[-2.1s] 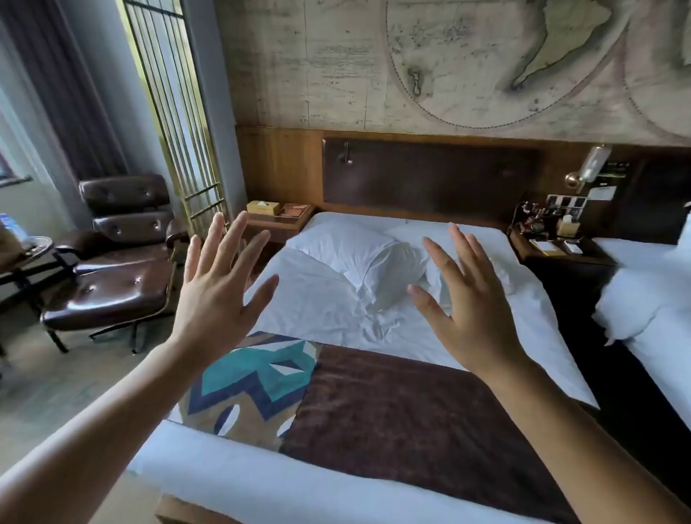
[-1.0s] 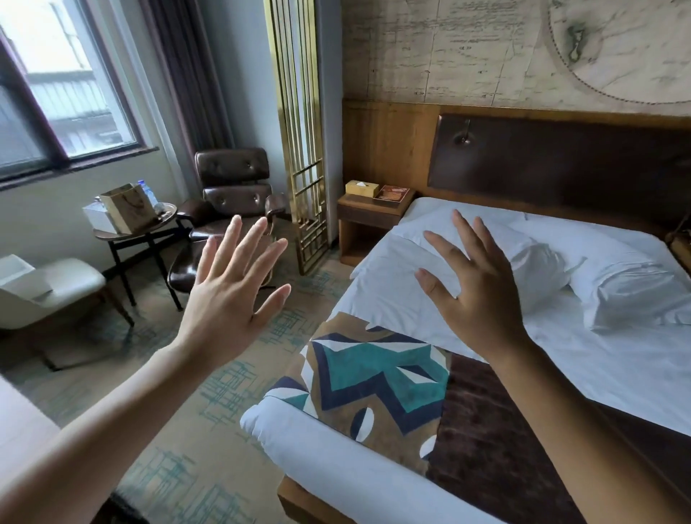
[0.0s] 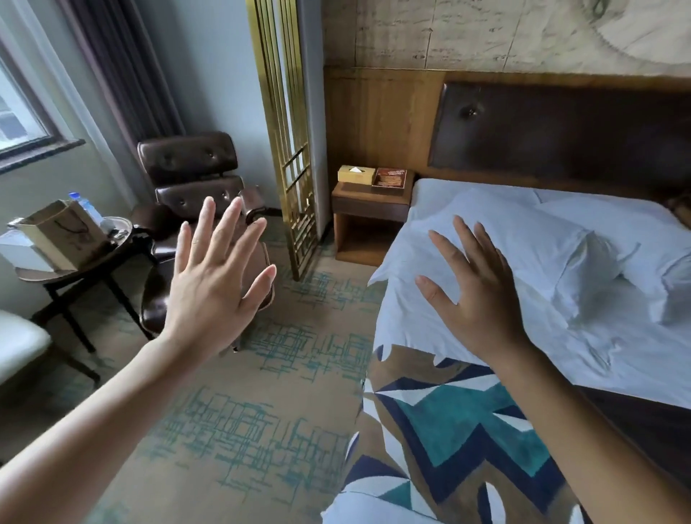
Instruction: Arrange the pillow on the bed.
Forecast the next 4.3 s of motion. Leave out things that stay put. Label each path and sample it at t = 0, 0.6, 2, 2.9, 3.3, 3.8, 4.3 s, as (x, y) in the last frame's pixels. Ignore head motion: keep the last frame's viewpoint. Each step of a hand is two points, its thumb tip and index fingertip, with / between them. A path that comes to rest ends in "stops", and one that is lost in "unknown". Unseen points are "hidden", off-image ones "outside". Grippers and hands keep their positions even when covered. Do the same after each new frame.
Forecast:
white pillow: (534, 248) (534, 248) (534, 248) (534, 248) (534, 248) (534, 248) (513, 232)
left hand: (268, 266)/(255, 222) (272, 187)/(268, 160) (370, 120)/(377, 105) (444, 104)/(453, 95) (470, 115)/(481, 110) (504, 158)/(514, 156) (491, 209)/(504, 207)
right hand: (421, 276)/(433, 233) (363, 198)/(380, 177) (412, 139)/(429, 128) (474, 117)/(493, 110) (494, 131)/(515, 129) (533, 195)/(554, 201) (520, 235)/(527, 255)

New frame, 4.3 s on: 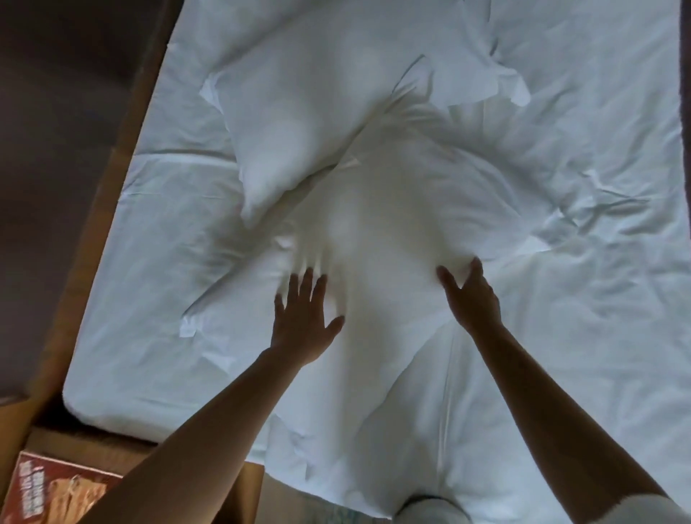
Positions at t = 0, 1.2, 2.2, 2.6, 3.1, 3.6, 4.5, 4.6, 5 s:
white pillow: (373, 259) (391, 294) (397, 307) (395, 310) (387, 315) (393, 330) (385, 327) (383, 324) (345, 306)
left hand: (341, 315)/(321, 273) (280, 433)/(269, 366) (247, 398)/(268, 349) (256, 400)/(256, 358) (234, 427)/(191, 372) (215, 425)/(190, 383) (212, 464)/(195, 405) (202, 452)/(194, 401) (80, 479)/(81, 431)
right hand: (441, 268)/(476, 262) (428, 318)/(420, 320) (467, 332)/(447, 310) (450, 306)/(427, 287) (429, 314)/(432, 272) (457, 364)/(472, 315) (408, 331)/(437, 328) (413, 329)/(431, 321) (330, 299)/(357, 295)

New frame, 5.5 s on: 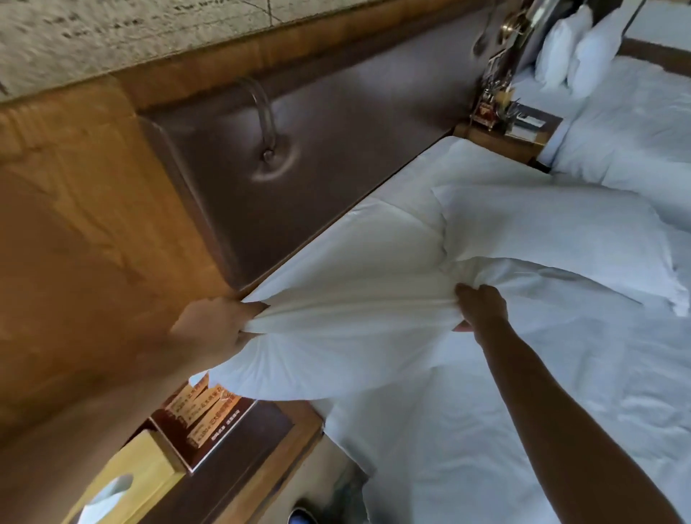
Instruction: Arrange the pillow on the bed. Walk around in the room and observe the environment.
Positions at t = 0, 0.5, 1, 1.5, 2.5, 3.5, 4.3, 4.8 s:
white pillow: (399, 324) (364, 328) (344, 302) (278, 276) (246, 298) (255, 298) stops
left hand: (261, 320)/(273, 297) (257, 335)/(244, 301) (230, 276)/(232, 274) (147, 303)/(146, 299) (113, 322)/(95, 317) (151, 306)/(144, 258) (681, 439)/(670, 351) outside
right hand: (459, 289)/(463, 298) (404, 276)/(419, 297) (377, 240)/(384, 253) (313, 205)/(321, 216) (270, 226)/(276, 239) (316, 274)/(327, 231) outside unknown

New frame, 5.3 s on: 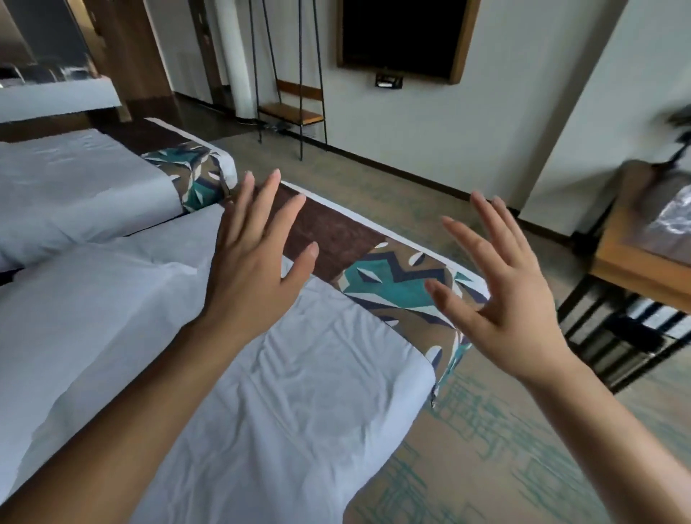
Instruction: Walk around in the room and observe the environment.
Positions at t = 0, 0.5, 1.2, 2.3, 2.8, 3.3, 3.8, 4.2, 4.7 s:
left hand: (309, 243)/(297, 197) (498, 210)/(488, 165) outside/(684, 129) (630, 106)/(632, 86) (597, 92)/(597, 74) (544, 91)/(539, 79) (521, 79)/(514, 69) (493, 86)/(483, 76) (443, 69)/(433, 60)
right hand: (431, 279)/(445, 221) (667, 245)/outside outside outside (661, 92)/(680, 70) (596, 84)/(606, 66) (562, 73)/(566, 57) (531, 74)/(532, 60) (474, 60)/(474, 46)

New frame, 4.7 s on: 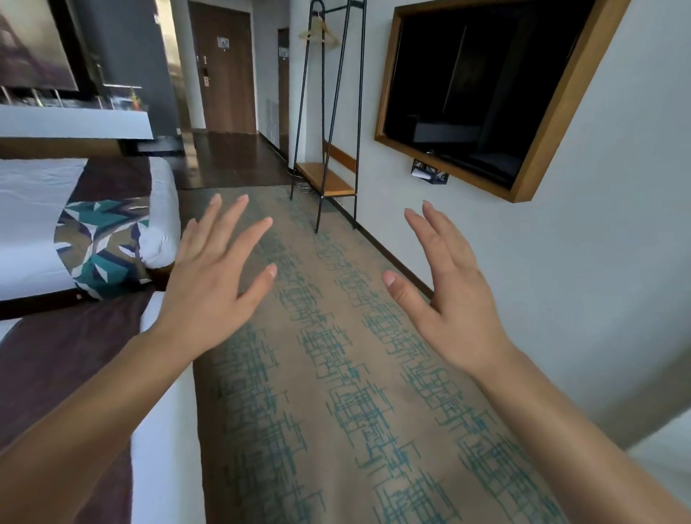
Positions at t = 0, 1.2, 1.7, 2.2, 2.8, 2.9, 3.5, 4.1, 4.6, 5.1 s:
left hand: (269, 266)/(263, 221) (253, 150)/(247, 133) (209, 109)/(205, 95) (186, 86)/(182, 73) (140, 79)/(130, 66) (128, 76)/(118, 63) (73, 78)/(60, 67) (0, 85)/outside outside outside
right hand: (391, 270)/(412, 211) (317, 145)/(320, 127) (269, 114)/(272, 100) (250, 98)/(250, 86) (199, 88)/(198, 78) (187, 85)/(186, 73) (127, 78)/(122, 68) (59, 83)/(50, 74) outside outside

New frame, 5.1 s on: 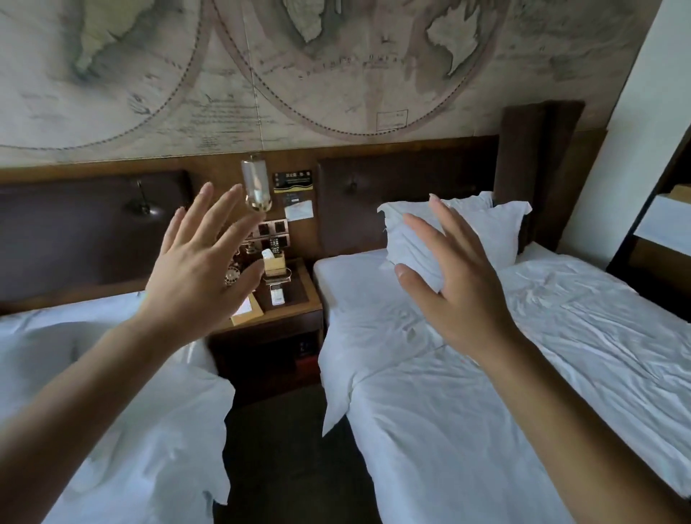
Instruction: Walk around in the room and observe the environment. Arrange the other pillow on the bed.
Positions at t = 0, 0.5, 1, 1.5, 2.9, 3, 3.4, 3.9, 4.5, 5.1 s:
white pillow: (65, 389) (65, 389) (65, 389) (65, 389) (65, 389) (65, 389) (65, 389) (65, 389) outside outside
left hand: (261, 264)/(259, 216) (248, 206)/(238, 175) (199, 187)/(192, 165) (144, 183)/(131, 164) outside outside outside outside outside outside
right hand: (401, 265)/(407, 216) (337, 198)/(334, 167) (275, 182)/(275, 160) (216, 167)/(216, 154) outside outside outside outside (19, 408)/(2, 401) (23, 375)/(18, 370)

